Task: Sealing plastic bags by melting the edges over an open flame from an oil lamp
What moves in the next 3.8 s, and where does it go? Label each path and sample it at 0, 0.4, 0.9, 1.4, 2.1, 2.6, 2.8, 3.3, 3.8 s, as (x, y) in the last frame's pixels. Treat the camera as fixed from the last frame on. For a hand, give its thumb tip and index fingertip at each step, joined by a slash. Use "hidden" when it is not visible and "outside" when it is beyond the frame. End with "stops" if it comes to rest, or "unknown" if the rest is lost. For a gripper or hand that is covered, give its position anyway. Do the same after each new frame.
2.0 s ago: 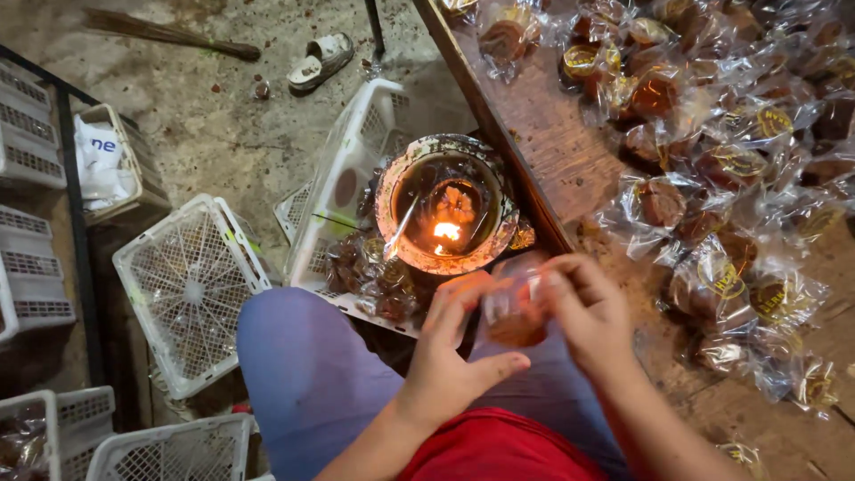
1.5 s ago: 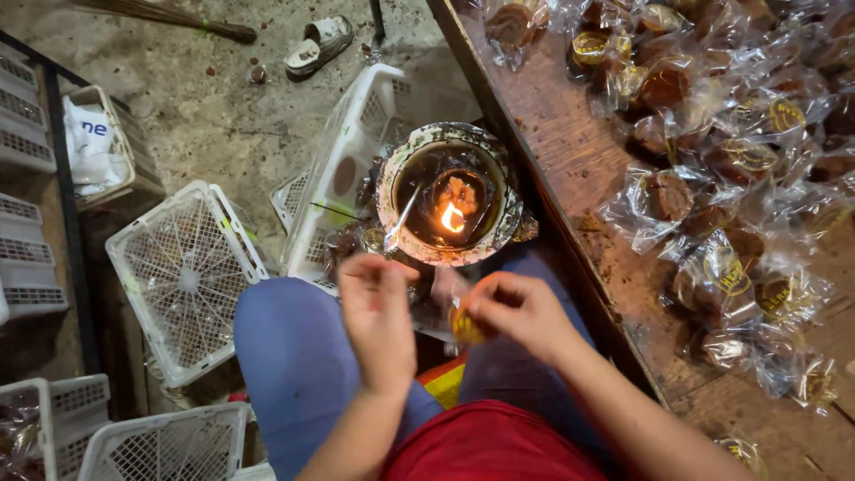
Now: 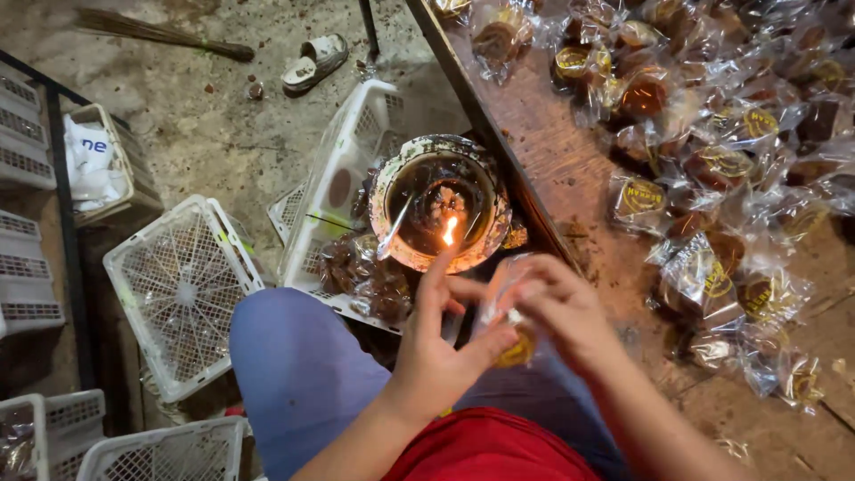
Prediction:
clear bag with round brown cake: (508, 331) (453, 320) (457, 275) (461, 367) hidden hidden hidden hidden hidden
clear bag with round brown cake: (639, 203) (639, 203) (639, 203) (639, 203) (484, 305) (459, 299) (453, 271) (455, 294) (423, 341)
left hand: (499, 327)/(449, 253) (443, 276)/(402, 235) (453, 298)/(456, 282) (455, 386)/(457, 381) (481, 318)/(477, 318) (422, 283)/(407, 272) (450, 295)/(425, 267) (450, 319)/(461, 323) (419, 381)/(437, 353)
right hand: (521, 290)/(516, 274) (453, 294)/(463, 316) (467, 260)/(475, 273) (578, 256)/(579, 241) (512, 325)/(489, 316) (461, 282)/(462, 290) (461, 257)/(461, 266) (462, 286)/(463, 261) (646, 288)/(679, 270)

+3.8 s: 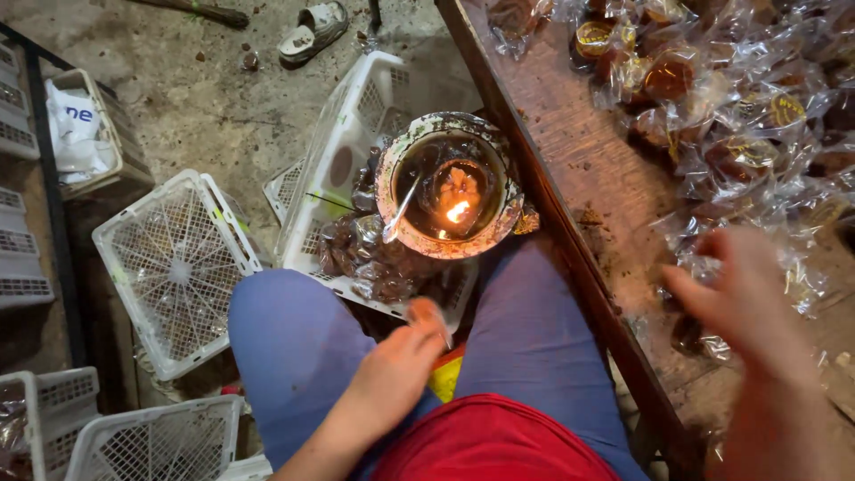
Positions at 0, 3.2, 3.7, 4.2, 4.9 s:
clear bag with round brown cake: hidden hidden (648, 218) (611, 259) (470, 277)
left hand: (424, 365)/(443, 337) (670, 248)/(677, 231) (666, 238)/(670, 230) (586, 223)/(587, 219) (468, 283)/(469, 270)

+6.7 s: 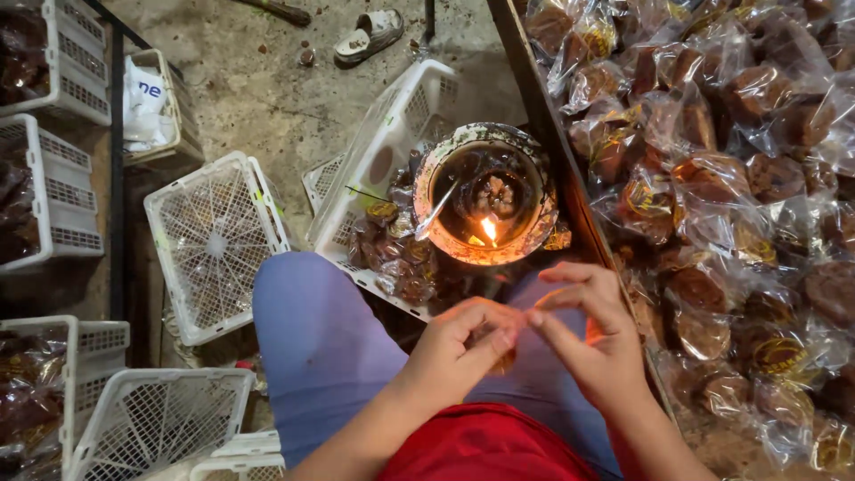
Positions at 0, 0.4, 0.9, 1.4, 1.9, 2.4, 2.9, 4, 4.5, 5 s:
clear bag with round brown cake: (504, 347) (473, 334) (486, 281) (458, 326) hidden hidden hidden hidden hidden hidden
clear bag with round brown cake: (711, 183) (711, 183) (711, 183) (711, 183) (724, 189) (527, 314) (484, 298) (417, 305) (376, 295) (376, 295)
clear bag with round brown cake: hidden hidden hidden hidden hidden (712, 221) (712, 221) (714, 228) (632, 261) (476, 324)
left hand: (509, 333)/(506, 334) (446, 269)/(439, 250) (490, 295)/(478, 263) (459, 307)/(452, 301) (460, 320)/(450, 278) (524, 317)/(530, 309) (454, 264)/(441, 245) (415, 348)/(435, 319) (533, 343)/(530, 309) (454, 280)/(458, 283)
right hand: (537, 313)/(543, 312) (472, 326)/(474, 306) (491, 272)/(496, 261) (509, 316)/(509, 312) (737, 209)/(751, 206) (560, 295)/(575, 293) (493, 284)/(494, 276) (684, 258)/(711, 242) (655, 279)/(662, 294) (487, 312)/(478, 315)

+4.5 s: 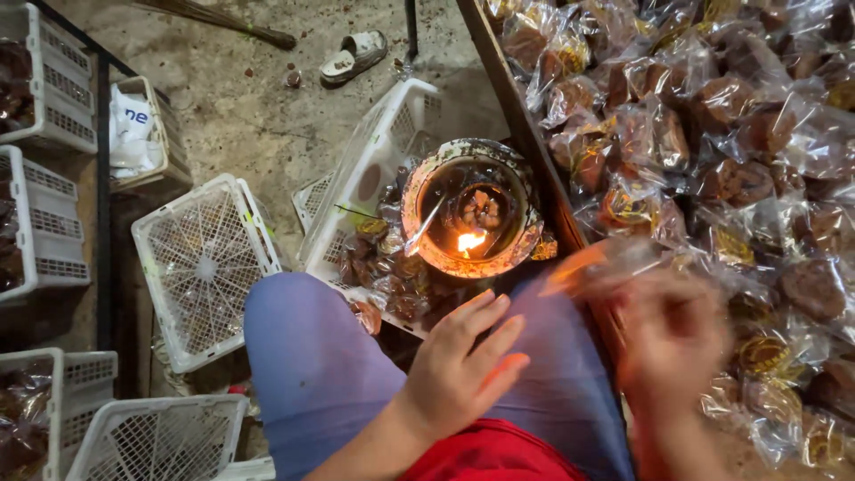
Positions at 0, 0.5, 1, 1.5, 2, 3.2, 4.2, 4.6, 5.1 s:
clear bag with round brown cake: (363, 315) (363, 315) (374, 291) (359, 260) (359, 260) (359, 260) hidden hidden hidden
clear bag with round brown cake: (608, 267) (464, 337) (486, 291) (450, 319) hidden hidden hidden hidden hidden
clear bag with round brown cake: hidden hidden hidden (657, 255) (677, 235) (487, 319) (451, 343) hidden hidden
clear bag with round brown cake: (628, 210) (628, 210) (628, 210) (628, 210) (628, 210) (628, 210) (628, 210) (647, 198) (472, 329)
left hand: (520, 353)/(515, 319) (441, 294)/(445, 297) (400, 328)/(401, 312) (459, 312)/(445, 297) (404, 299)/(407, 284) (483, 295)/(473, 300) (444, 331)/(441, 330) (436, 322)/(424, 353) (484, 339)/(479, 298)
right hand: (633, 283)/(640, 297) (475, 324)/(467, 327) (493, 273)/(497, 276) (467, 327)/(468, 340) (655, 227)/(675, 222) (476, 316)/(482, 292) (544, 275)/(548, 265) (634, 205)/(640, 189) (511, 315)/(506, 294)

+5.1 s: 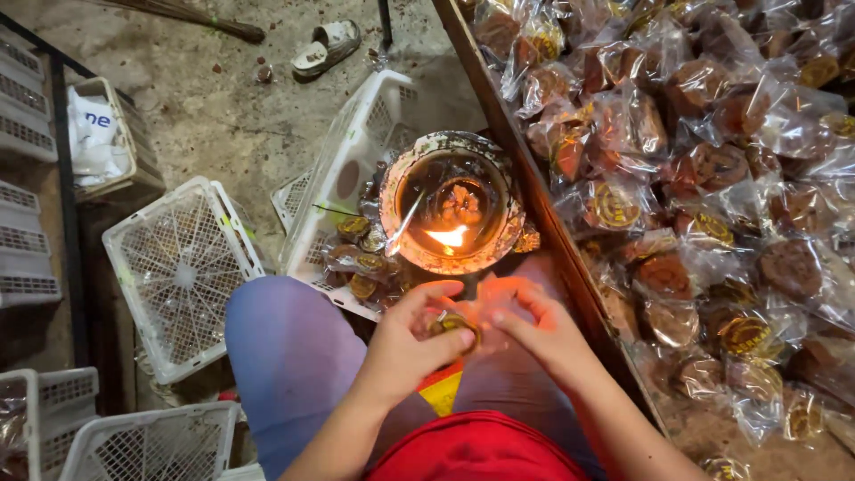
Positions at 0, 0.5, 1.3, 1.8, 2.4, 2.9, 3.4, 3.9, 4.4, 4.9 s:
clear bag with round brown cake: (456, 329) (450, 321) (448, 324) (387, 286) hidden hidden hidden hidden hidden hidden
clear bag with round brown cake: (612, 207) (612, 207) (612, 207) (612, 207) (494, 332) (480, 311) (456, 312) (395, 314) hidden hidden
clear bag with round brown cake: hidden hidden hidden hidden (615, 202) (615, 202) (615, 202) (605, 208) (507, 309) (460, 336)
left hand: (469, 337)/(463, 295) (455, 315)/(459, 306) (462, 311)/(446, 303) (391, 313)/(383, 307) (506, 347)/(498, 345) (418, 291)/(416, 289) (456, 331)/(456, 306) (409, 343)/(386, 299) (498, 345)/(474, 297) (434, 303)/(439, 303)
right hand: (495, 311)/(490, 290) (462, 325)/(459, 304) (464, 316)/(467, 314) (613, 211)/(632, 196) (536, 317)/(509, 324) (475, 287)/(471, 298) (462, 312)/(466, 320) (597, 235)/(589, 205) (493, 326)/(529, 280) (469, 308)/(469, 312)

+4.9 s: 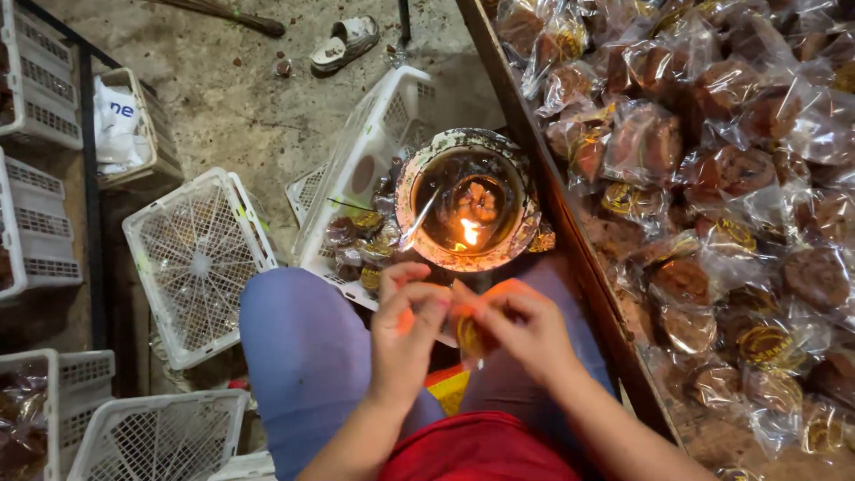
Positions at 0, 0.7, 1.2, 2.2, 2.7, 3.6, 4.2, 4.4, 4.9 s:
clear bag with round brown cake: (470, 331) (482, 293) (433, 327) hidden hidden hidden hidden hidden hidden
clear bag with round brown cake: (644, 143) (644, 143) (644, 148) (477, 303) (474, 292) hidden hidden hidden hidden
clear bag with round brown cake: (632, 203) (632, 203) (632, 203) (632, 203) (632, 203) (622, 215) (489, 341) (491, 355) (495, 332)
left hand: (444, 299)/(449, 298) (476, 317)/(489, 312) (428, 364)/(449, 339) (487, 318)/(479, 300) (462, 306)/(468, 301) (461, 339)/(468, 313) (509, 344)/(499, 299) (520, 353)/(514, 321) (491, 304)/(488, 308)
right hand: (479, 306)/(479, 309) (488, 287)/(506, 284) (598, 186)/(632, 169) (479, 272)/(488, 266) (479, 274)/(500, 252) (663, 221)/(643, 219) (530, 345)/(535, 326) (516, 328)/(526, 337) (504, 304)/(505, 295)

